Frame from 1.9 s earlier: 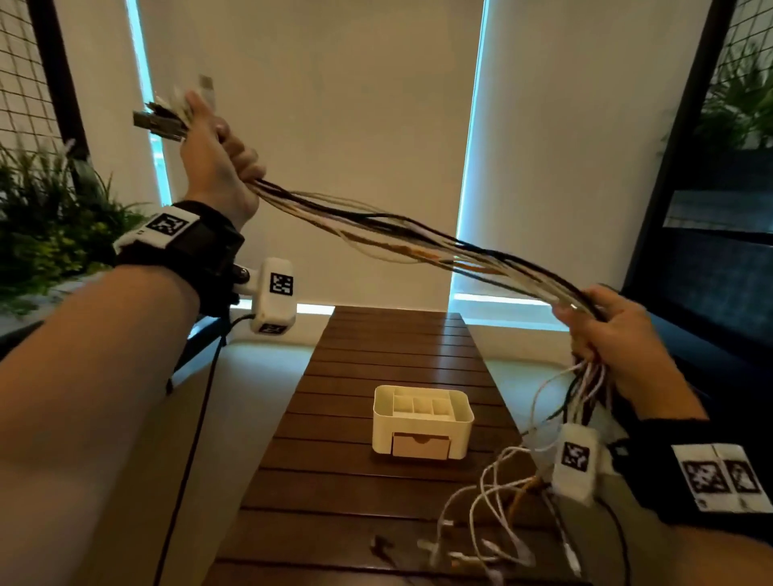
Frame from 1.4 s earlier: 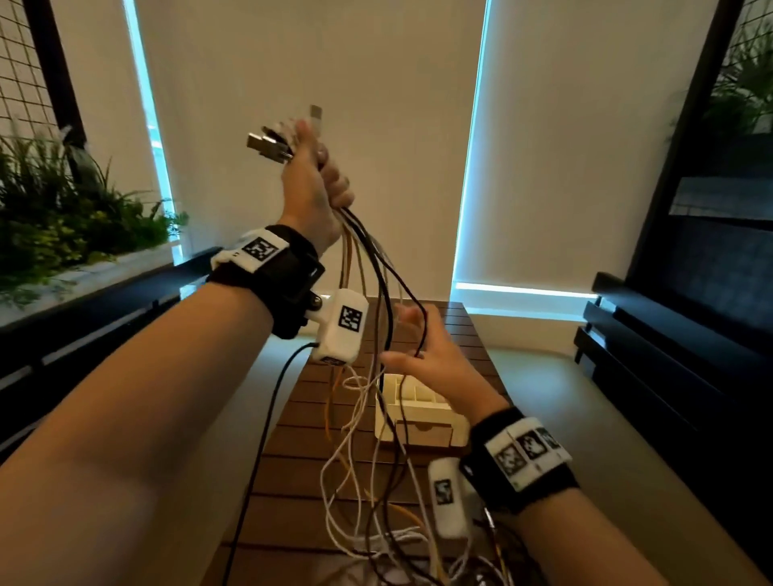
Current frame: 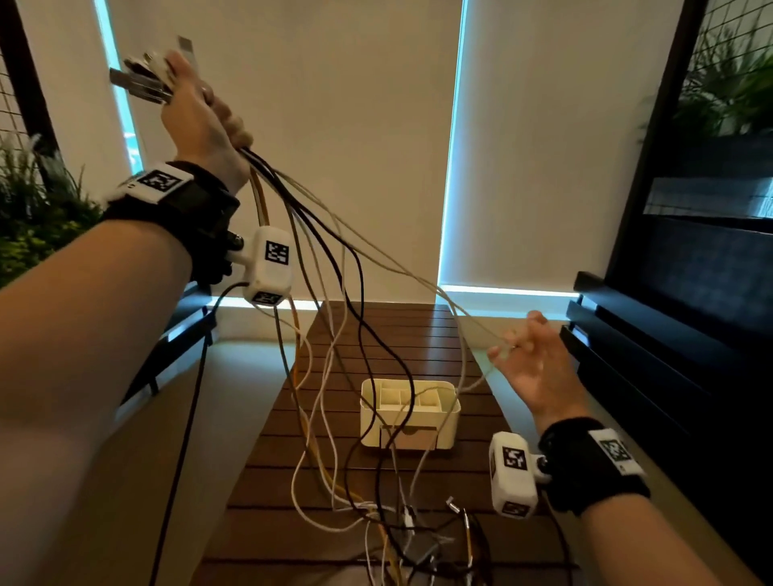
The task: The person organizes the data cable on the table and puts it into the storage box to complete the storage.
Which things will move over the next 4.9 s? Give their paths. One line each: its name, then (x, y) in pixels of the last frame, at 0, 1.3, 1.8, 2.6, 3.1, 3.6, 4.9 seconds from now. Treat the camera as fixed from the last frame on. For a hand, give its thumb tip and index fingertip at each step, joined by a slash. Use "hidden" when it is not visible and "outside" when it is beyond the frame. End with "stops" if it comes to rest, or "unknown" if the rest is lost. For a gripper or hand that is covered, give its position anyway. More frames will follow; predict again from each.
bundle of black, white and orange data cables: (350, 308) (339, 317) (305, 320) (306, 334) (364, 314) (385, 404) hidden
left hand: (179, 59)/(206, 103) (46, 34)/(63, 52) (164, 37)/(185, 90) (236, 27)/(252, 79) (290, 92)/(297, 146) (371, 233)/(364, 276) unknown
right hand: (520, 320)/(538, 322) (496, 476)/(494, 428) (490, 538)/(498, 505) (377, 341)/(393, 300) (339, 347)/(331, 344) (339, 316)/(334, 326) unknown

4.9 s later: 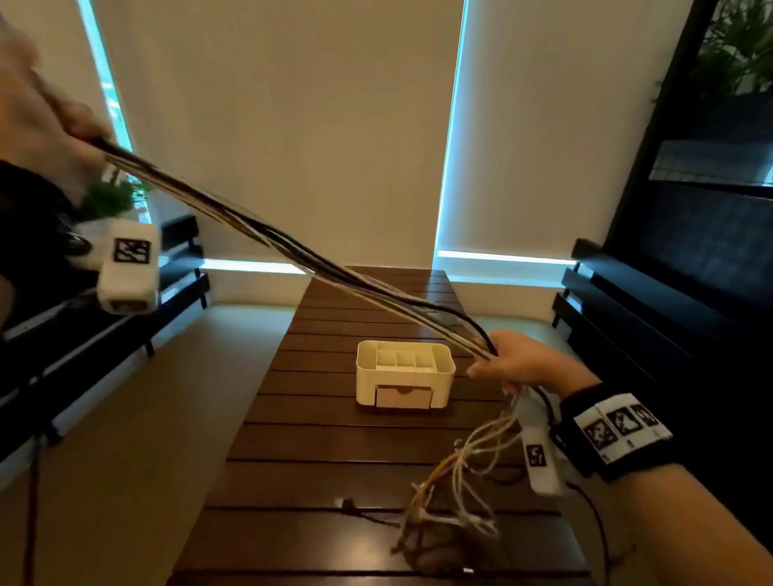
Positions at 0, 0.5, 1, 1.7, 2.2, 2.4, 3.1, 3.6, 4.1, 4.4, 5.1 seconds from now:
bundle of black, white and orange data cables: hidden hidden hidden (416, 443) (425, 471) (422, 462) (419, 439) (376, 390) (370, 373) (365, 373) (368, 421)

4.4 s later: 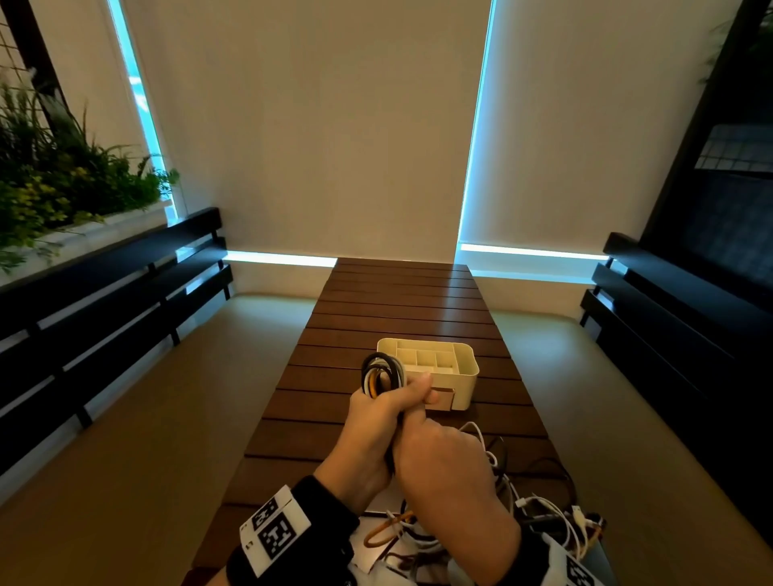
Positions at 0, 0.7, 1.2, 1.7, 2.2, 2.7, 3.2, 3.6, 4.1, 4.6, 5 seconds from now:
bundle of black, white and orange data cables: (384, 381) (387, 433) (372, 425) (387, 438) (410, 437) (410, 428) (395, 430) (393, 415) (392, 388) (386, 403) (393, 421)
left hand: (435, 380)/(430, 378) (387, 320)/(383, 348) (376, 308)/(357, 330) (403, 349)/(382, 366) (449, 428)/(440, 412) (444, 451)/(438, 428) (425, 416)/(418, 439) (410, 385)/(409, 401) (428, 390)/(419, 388) (428, 391)/(419, 403) (398, 363)/(396, 376)
right hand: (400, 413)/(403, 403) (403, 514)/(401, 514) (428, 499)/(435, 486) (420, 402)/(449, 392) (412, 375)/(423, 378) (421, 417)/(418, 393) (425, 426)/(418, 405) (439, 397)/(428, 396) (400, 422)/(403, 407) (405, 454)/(400, 421) (389, 490)/(396, 463)

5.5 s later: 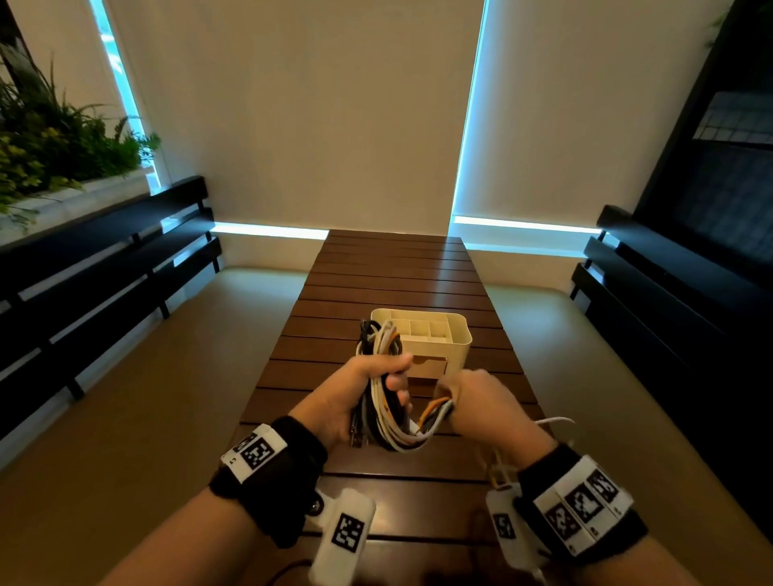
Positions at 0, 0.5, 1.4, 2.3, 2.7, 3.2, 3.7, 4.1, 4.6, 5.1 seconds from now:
bundle of black, white and orange data cables: (384, 405) (365, 390) (417, 445) (415, 447) (401, 421) (396, 320) (522, 360) (553, 391) (422, 289) (363, 281)
left hand: (414, 355)/(405, 363) (378, 329)/(364, 342) (448, 436)/(451, 445) (453, 435)/(451, 418) (426, 433)/(447, 411) (411, 324)/(427, 303) (543, 356)/(555, 341) (581, 395)/(591, 382) (434, 273)/(431, 262) (366, 263)/(367, 256)
right hand: (433, 401)/(431, 403) (436, 446)/(444, 442) (440, 391)/(442, 395) (426, 390)/(438, 374) (425, 415)/(414, 388) (520, 348)/(528, 354) (628, 393)/(635, 397) (739, 457)/(734, 459) (550, 351)/(551, 355) (456, 472)/(457, 431)

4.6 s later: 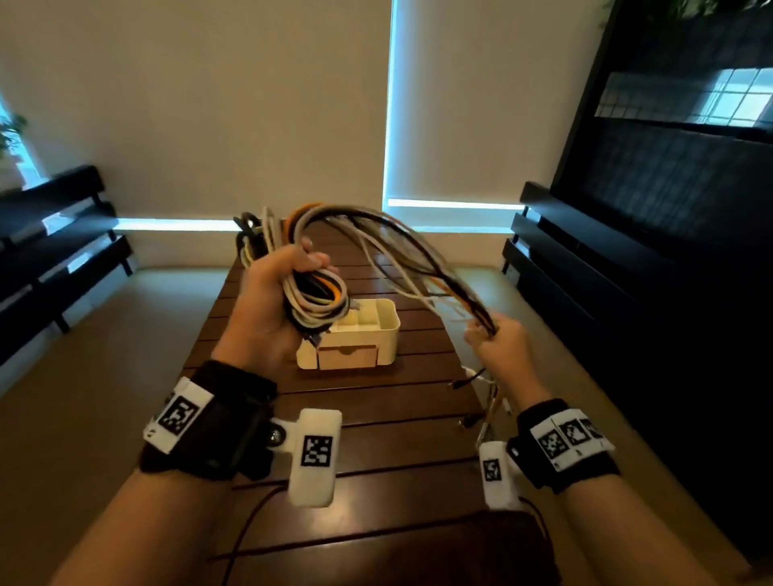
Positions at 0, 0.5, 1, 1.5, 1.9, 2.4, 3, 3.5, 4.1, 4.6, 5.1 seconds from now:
bundle of black, white and orange data cables: (320, 278) (258, 274) (283, 398) (260, 371) (280, 392) (276, 374) (282, 370) (271, 366) (282, 383) (294, 422) (316, 428)
left hand: (321, 260)/(314, 247) (242, 254)/(234, 246) (297, 396)/(309, 368) (276, 395)/(271, 381) (275, 341)/(309, 352) (309, 370)/(322, 360) (317, 345)/(316, 334) (288, 337)/(278, 326) (311, 378)/(305, 353) (303, 420)/(313, 390) (329, 423)/(347, 403)
right hand: (463, 329)/(464, 332) (384, 461)/(386, 419) (320, 384)/(305, 368) (322, 344)/(325, 362) (298, 341)/(291, 350) (259, 443)/(292, 324) (277, 387)/(270, 339) (320, 403)/(353, 360) (301, 408)/(288, 417) (341, 344)/(344, 359) (338, 349)/(328, 365)

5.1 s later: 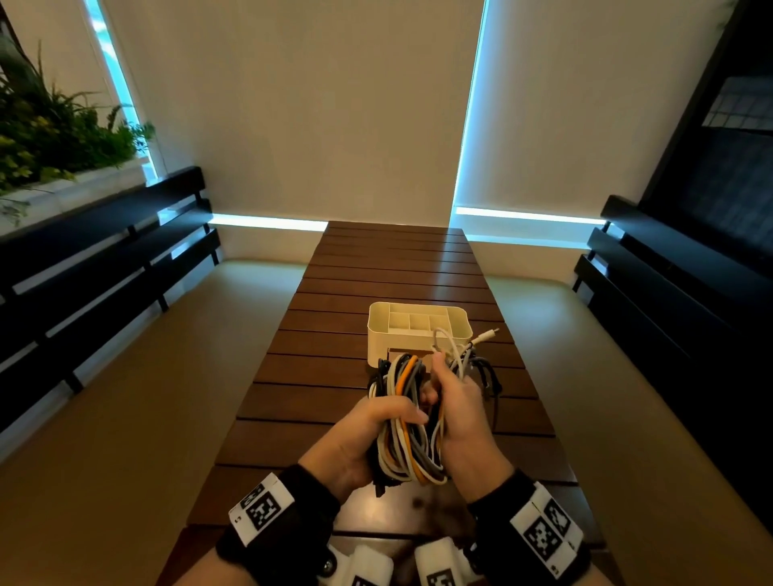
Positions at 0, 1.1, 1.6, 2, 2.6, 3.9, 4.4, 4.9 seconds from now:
bundle of black, white and orange data cables: (408, 425) (421, 441) (415, 446) (412, 461) (403, 431) (365, 354) (355, 342) (362, 331)
left hand: (426, 422)/(440, 406) (445, 455)/(446, 425) (436, 468)/(445, 448) (441, 496)/(454, 472) (425, 459)/(422, 434) (354, 367)/(348, 340) (350, 344)/(332, 318) (366, 335)/(351, 308)
right hand: (430, 353)/(420, 367) (430, 348)/(420, 364) (409, 365)/(412, 365) (406, 367)/(406, 383) (406, 359)/(400, 352) (435, 412)/(444, 396) (445, 400)/(447, 378) (450, 504)/(422, 454)

